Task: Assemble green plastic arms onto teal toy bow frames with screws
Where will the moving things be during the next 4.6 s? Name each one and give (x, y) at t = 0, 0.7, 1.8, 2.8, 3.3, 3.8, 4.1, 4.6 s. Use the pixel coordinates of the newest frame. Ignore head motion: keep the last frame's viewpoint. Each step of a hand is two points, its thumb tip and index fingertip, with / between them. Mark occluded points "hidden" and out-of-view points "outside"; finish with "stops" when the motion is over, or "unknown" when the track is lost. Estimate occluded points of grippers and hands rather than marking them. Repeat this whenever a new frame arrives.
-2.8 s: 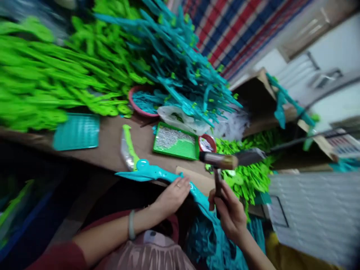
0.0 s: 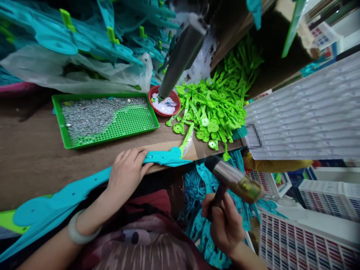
teal toy bow frame: (112, 173) (110, 171) (129, 158) (123, 162) (123, 161) (123, 161) (125, 153) (126, 166)
grey electric screwdriver: (183, 52) (183, 52) (174, 49) (230, 128) (212, 144) (214, 139) (236, 132) (230, 162)
small hammer: (224, 187) (182, 166) (178, 116) stops
green arm with clear blade: (187, 140) (186, 137) (187, 138) (183, 137) (183, 134) (183, 133) (184, 136) (185, 141)
left hand: (151, 161)/(148, 152) (148, 159)/(147, 150) (153, 166)/(157, 150) (164, 166)/(164, 156) (167, 164)/(160, 154) (166, 166)/(162, 157) (157, 140)/(160, 137) (172, 165)/(175, 153)
right hand: (207, 205)/(210, 187) (190, 185)/(187, 169) (175, 83)/(162, 66) (217, 132)/(198, 119) (185, 145)/(184, 133) (185, 142)/(181, 135) (205, 131)/(196, 117) (204, 156)/(204, 148)

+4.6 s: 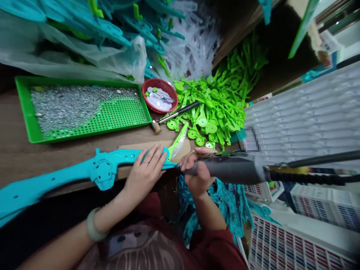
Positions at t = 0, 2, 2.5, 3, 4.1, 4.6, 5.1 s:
teal toy bow frame: (103, 169) (42, 190) (86, 163) (78, 169) (82, 177) (88, 176) (101, 169)
grey electric screwdriver: (228, 170) (201, 86) (182, 142) hidden (124, 149) (160, 94) (153, 164)
green arm with clear blade: (179, 141) hidden hidden hidden hidden (115, 168) hidden
left hand: (164, 168)/(168, 154) (89, 118)/(95, 116) (124, 169)/(127, 156) (121, 168)/(125, 159) (72, 209)/(66, 188) (63, 129)/(77, 116) (106, 182)/(107, 164)
right hand: (198, 161)/(199, 152) (99, 89)/(129, 81) (144, 145)/(150, 137) unknown

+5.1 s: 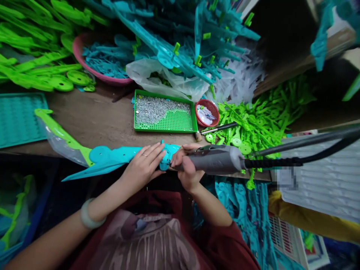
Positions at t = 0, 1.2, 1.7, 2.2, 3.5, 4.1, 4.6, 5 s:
teal toy bow frame: (164, 156) (155, 154) (147, 154) (147, 157) (123, 161) (110, 178) (110, 167) (113, 164)
grey electric screwdriver: (214, 160) (170, 127) (149, 126) (165, 116) (125, 128) hidden (68, 134) (78, 126)
green arm with clear blade: (62, 138) (62, 138) (55, 138) (35, 138) (15, 136) outside (27, 139) (55, 135)
green arm with clear blade: hidden (210, 157) (188, 152) (190, 155) (152, 163) (170, 180) (134, 175) (134, 171)
left hand: (163, 167)/(169, 153) (134, 161)/(136, 146) (134, 160)/(135, 148) (145, 145)/(150, 143) (107, 174)/(108, 156) (134, 115)/(140, 110) (82, 169)/(95, 154) (90, 165)/(103, 151)
right hand: (181, 157)/(184, 149) (139, 132)/(146, 124) (124, 134)/(133, 124) (134, 118)/(142, 111) (99, 139)/(113, 133) (109, 87)/(123, 85) (52, 143)/(75, 132) (65, 138)/(84, 131)

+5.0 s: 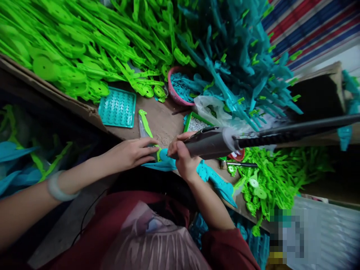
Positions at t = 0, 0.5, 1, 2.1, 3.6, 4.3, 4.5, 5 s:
teal toy bow frame: (198, 170) (205, 183) (197, 184) (190, 175) (202, 161) (206, 161) (208, 164) (214, 165)
grey electric screwdriver: (209, 143) (313, 151) (210, 164) (210, 158) (281, 136) stops
green arm with clear blade: (146, 129) (144, 125) (150, 135) (154, 132) (150, 122) (150, 124) stops
green arm with clear blade: (240, 185) (253, 203) (238, 204) (225, 186) (239, 174) (242, 169) (250, 171) (259, 177)
left hand: (153, 158)/(161, 150) (192, 128)/(191, 130) (152, 169)/(153, 167) (154, 164)/(155, 162) (168, 139)/(164, 142) stops
right hand: (177, 141)/(180, 138) (267, 131)/(266, 127) (171, 161)/(176, 153) (168, 154)/(171, 150) (161, 166)/(164, 147) (162, 167)/(165, 147) (162, 166)/(163, 154) (166, 165)/(172, 145)

